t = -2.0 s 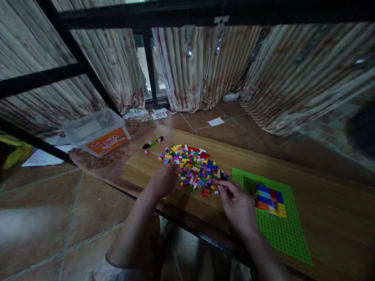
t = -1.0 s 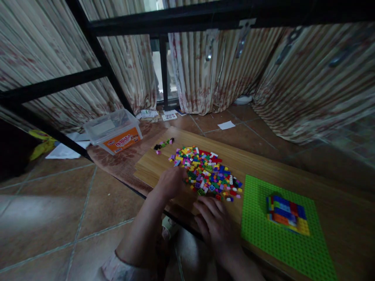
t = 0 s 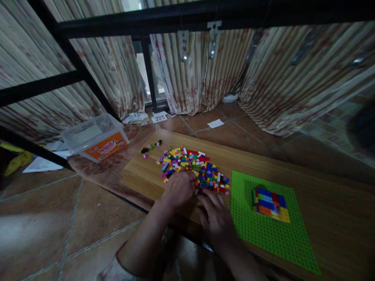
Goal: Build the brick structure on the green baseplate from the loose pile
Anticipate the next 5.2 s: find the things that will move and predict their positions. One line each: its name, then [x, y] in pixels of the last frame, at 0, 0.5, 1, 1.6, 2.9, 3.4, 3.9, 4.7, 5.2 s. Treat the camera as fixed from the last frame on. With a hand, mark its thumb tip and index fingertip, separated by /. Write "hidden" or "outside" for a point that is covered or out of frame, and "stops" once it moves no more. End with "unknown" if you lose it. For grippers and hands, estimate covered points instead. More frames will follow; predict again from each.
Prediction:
small blue brick: hidden hidden hidden [227, 187] [234, 191] hidden hidden hidden hidden
left hand: [190, 182]/[194, 183] [197, 178]/[201, 178] [199, 176]/[201, 177] [229, 188]/[228, 187] [231, 185]/[229, 201] [247, 208]/[245, 216] [214, 180]/[222, 186] [230, 184]/[230, 183] [227, 179]/[224, 181]
right hand: [202, 207]/[196, 196] [204, 206]/[198, 196] [210, 205]/[204, 197] [233, 197]/[229, 188] [235, 198]/[232, 190] [204, 179]/[206, 173] [204, 168]/[204, 163] [230, 183]/[228, 177] [228, 180]/[223, 177]

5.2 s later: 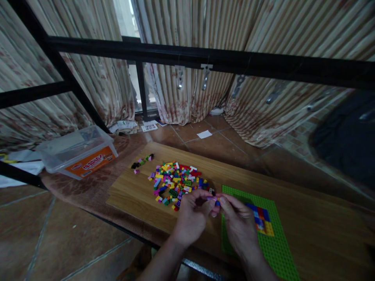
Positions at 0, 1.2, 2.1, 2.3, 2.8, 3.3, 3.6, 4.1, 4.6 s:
small purple brick: [213, 200] [204, 198] [206, 197] [221, 210] [273, 232] [260, 226] stops
right hand: [220, 200]/[216, 196] [207, 196]/[204, 193] [221, 202]/[216, 195] [228, 219]/[223, 209] [278, 239]/[272, 232] [265, 230]/[262, 225] [265, 229]/[264, 227] [269, 230]/[263, 229] [288, 227]/[283, 223]

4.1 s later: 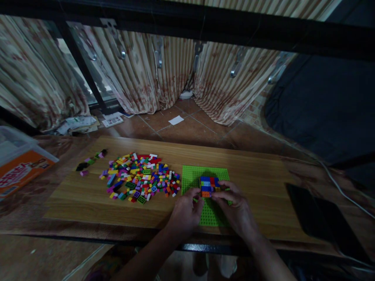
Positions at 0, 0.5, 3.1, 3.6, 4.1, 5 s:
right hand: [215, 196]/[212, 197] [228, 189]/[225, 187] [135, 178]/[136, 176] [136, 178]/[134, 177] unknown

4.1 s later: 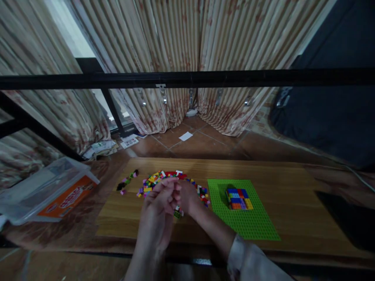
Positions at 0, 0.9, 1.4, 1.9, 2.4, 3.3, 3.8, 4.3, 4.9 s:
long yellow brick: hidden [222, 207] [213, 205] [202, 211] [195, 214] stops
left hand: [177, 185]/[178, 182] [222, 205]/[222, 209] [219, 207]/[218, 214] [172, 193]/[174, 197] [160, 191]/[162, 184] [194, 200]/[193, 197] [210, 199]/[210, 205] [209, 198]/[209, 202] [167, 196]/[171, 190]

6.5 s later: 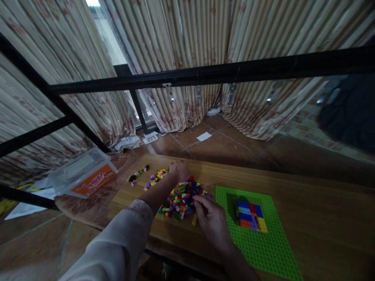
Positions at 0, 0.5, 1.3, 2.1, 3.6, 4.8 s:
white brick: [190, 183] [196, 202] [202, 201] [203, 203] [262, 219] [259, 219]
left hand: [189, 174]/[187, 171] [195, 201]/[198, 196] [202, 196]/[203, 199] [201, 195]/[201, 203] [177, 186]/[177, 190] [243, 236]/[257, 217]
right hand: [198, 202]/[190, 199] [204, 202]/[196, 192] [202, 198]/[200, 196] [201, 199]/[199, 198] [263, 224]/[265, 224] [266, 227]/[262, 223]

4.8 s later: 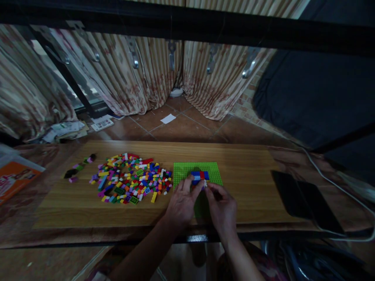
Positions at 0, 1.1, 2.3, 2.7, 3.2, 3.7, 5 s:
right hand: [208, 188]/[207, 185] [207, 184]/[206, 180] [205, 184]/[206, 180] [205, 184]/[206, 180] [204, 184]/[206, 180] stops

